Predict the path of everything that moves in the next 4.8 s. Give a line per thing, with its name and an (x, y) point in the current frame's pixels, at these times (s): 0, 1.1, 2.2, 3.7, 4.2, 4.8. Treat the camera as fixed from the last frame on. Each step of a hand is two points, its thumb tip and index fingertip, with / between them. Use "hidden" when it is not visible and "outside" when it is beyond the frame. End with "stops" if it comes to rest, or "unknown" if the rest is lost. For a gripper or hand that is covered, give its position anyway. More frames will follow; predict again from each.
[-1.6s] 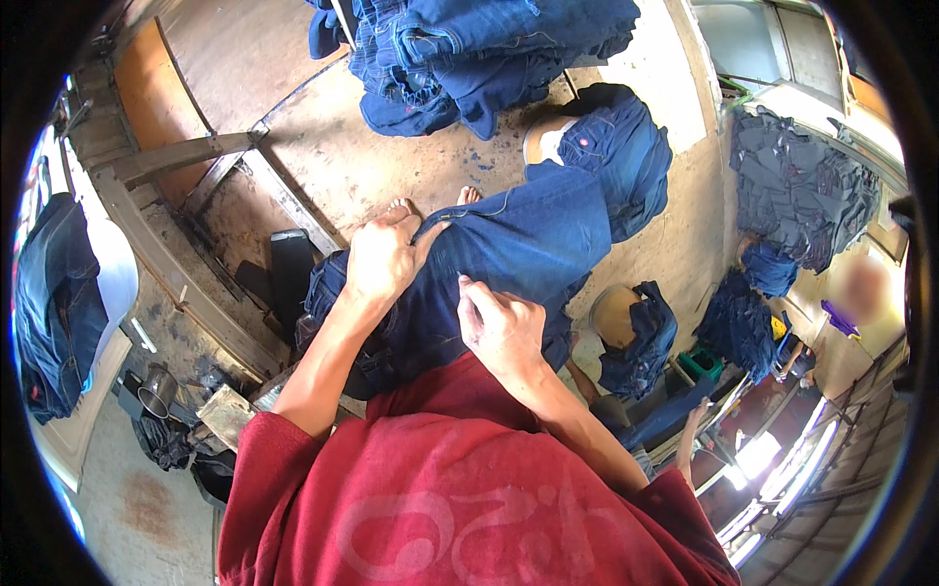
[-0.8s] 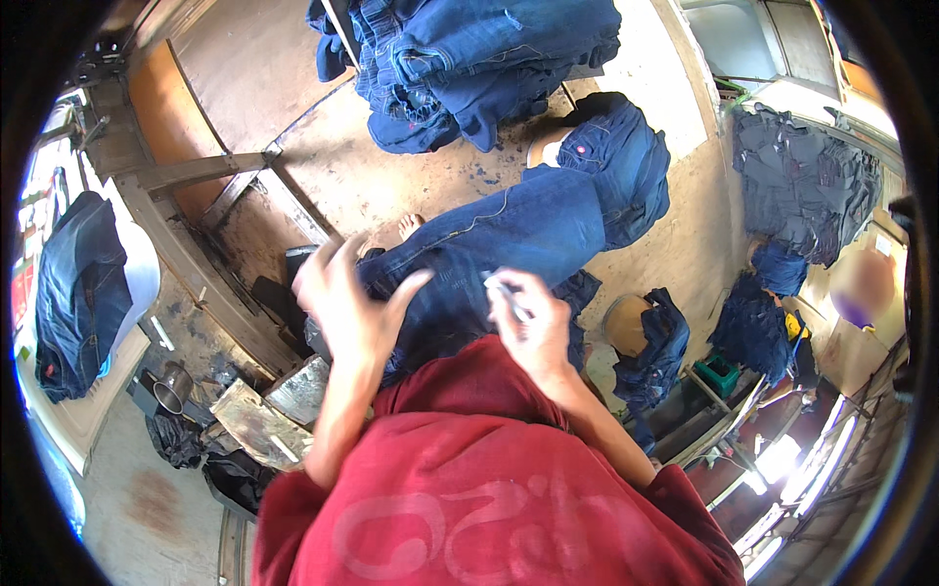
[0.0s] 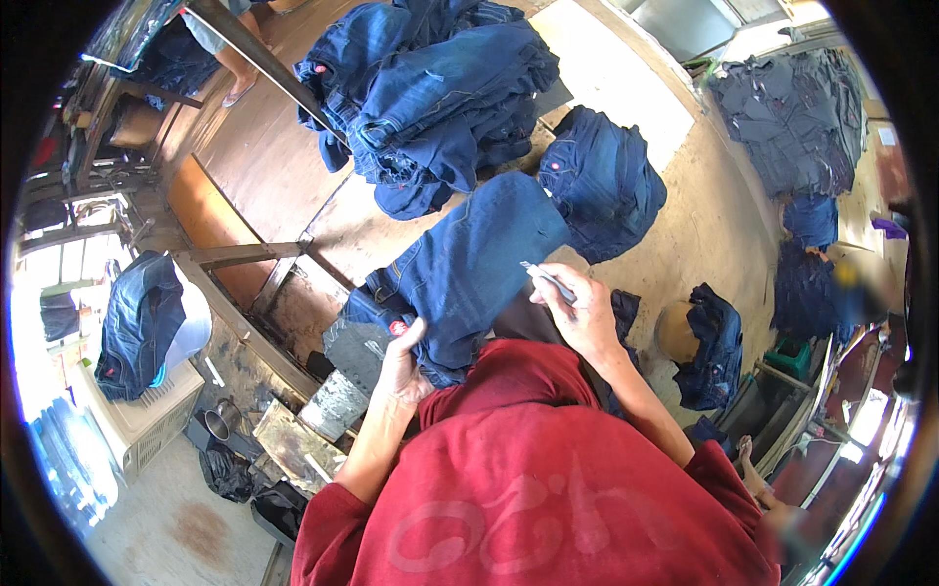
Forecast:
blue denim jeans: (462, 271) (457, 277) (446, 279) (450, 285) (445, 280) (436, 292)
small silver blade tool: (547, 280) (514, 309) (438, 350) hidden (439, 340) (492, 216)
left hand: (432, 335)/(446, 307) (432, 366)/(433, 329) (434, 369)/(428, 337) (429, 370)/(421, 337) (430, 372)/(424, 339) (386, 350)/(375, 328)
right hand: (538, 283)/(535, 272) (513, 314)/(507, 302) (444, 347)/(458, 346) (467, 331)/(481, 330) (447, 344)/(444, 331) (489, 231)/(496, 222)

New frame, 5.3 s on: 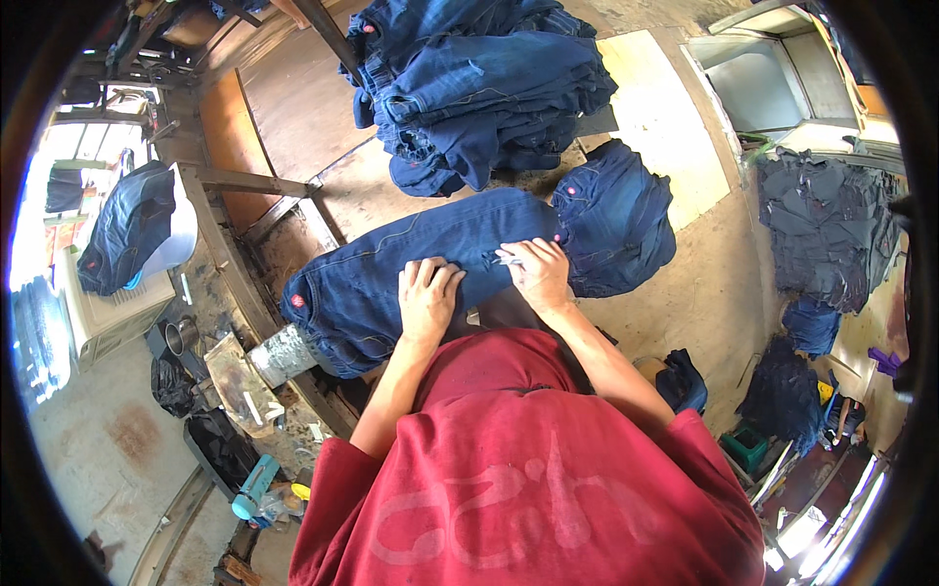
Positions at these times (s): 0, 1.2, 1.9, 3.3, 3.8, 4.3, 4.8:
blue denim jeans: (418, 264) (433, 268) (433, 269) (450, 262) (514, 217) (447, 257) (409, 279)
small silver blade tool: (508, 258) (534, 257) (530, 255) (594, 223) (639, 181) (435, 327) (479, 309)
left hand: (460, 278)/(454, 270) (482, 280)/(485, 289) (483, 309)/(475, 270) (352, 271)/(313, 263) (512, 288)/(507, 265) (347, 269)/(359, 256) (286, 340)/(264, 326)
right hand: (508, 258)/(507, 247) (509, 260)/(513, 258) (523, 262)/(531, 258) (567, 214)/(580, 221) (609, 174)/(618, 187) (424, 351)/(425, 327) (474, 312)/(481, 319)

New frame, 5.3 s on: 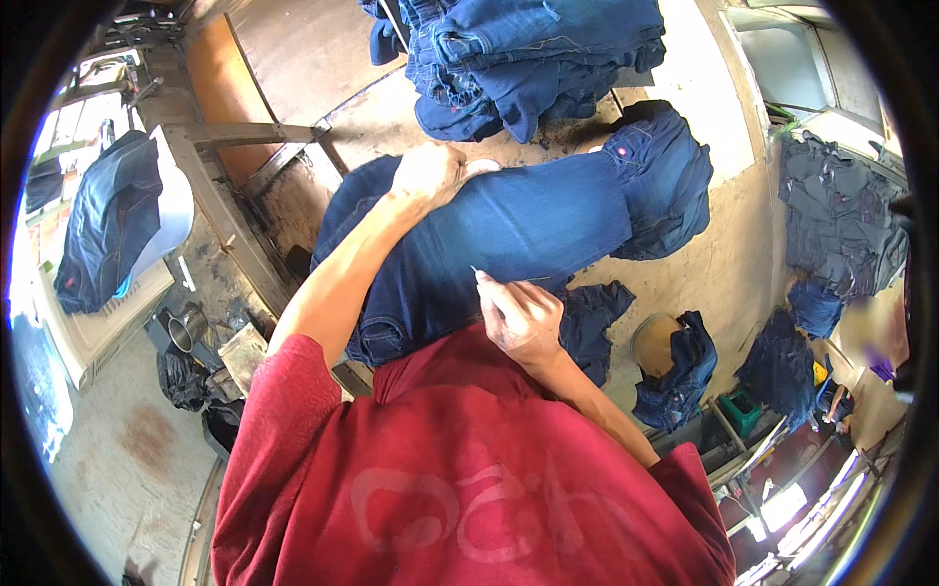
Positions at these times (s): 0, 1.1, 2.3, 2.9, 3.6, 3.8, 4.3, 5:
small silver blade tool: (477, 272) (477, 278) (481, 268) (497, 263) (517, 258) (523, 256) (531, 274) (538, 286)
left hand: (496, 174)/(455, 176) (480, 145)/(466, 140) (477, 147)/(469, 139) (484, 152)/(468, 141) (443, 287)/(434, 280) (505, 290)/(487, 281) (471, 300)/(471, 310) (484, 307)/(486, 310)
right hand: (488, 290)/(482, 273) (481, 294)/(475, 276) (485, 280)/(480, 274) (495, 275)/(492, 264) (514, 253)/(522, 255) (514, 267)/(521, 263) (511, 278)/(518, 271) (513, 287)/(522, 280)

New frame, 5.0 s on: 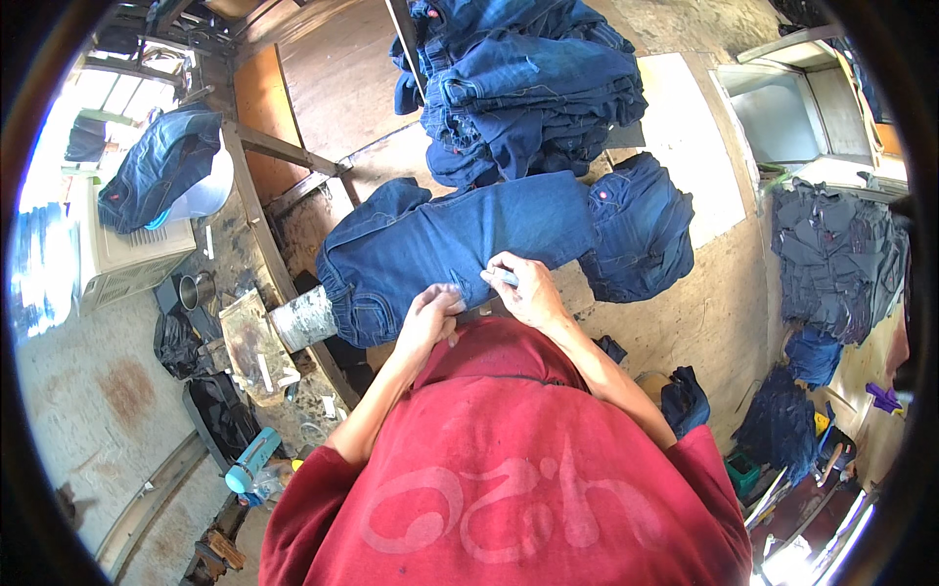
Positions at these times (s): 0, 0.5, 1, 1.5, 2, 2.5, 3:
blue denim jeans: (452, 245) (452, 246) (447, 258) (497, 243) (679, 96) (522, 70) (522, 70)
small silver blade tool: (506, 277) (503, 282) (594, 257) (665, 241) (830, 240) (604, 264) (636, 282)
left hand: (458, 294)/(460, 299) (457, 296)/(460, 303) (321, 259)/(285, 249) (415, 261)/(423, 256) (668, 21)/(649, 7) (373, 137)/(359, 127) (625, 307)/(620, 299)
right hand: (484, 275)/(493, 272) (483, 280)/(492, 276) (568, 244)/(571, 253) (650, 219)/(652, 232) (834, 211)/(831, 212) (593, 273)/(610, 265) (625, 281)/(639, 276)

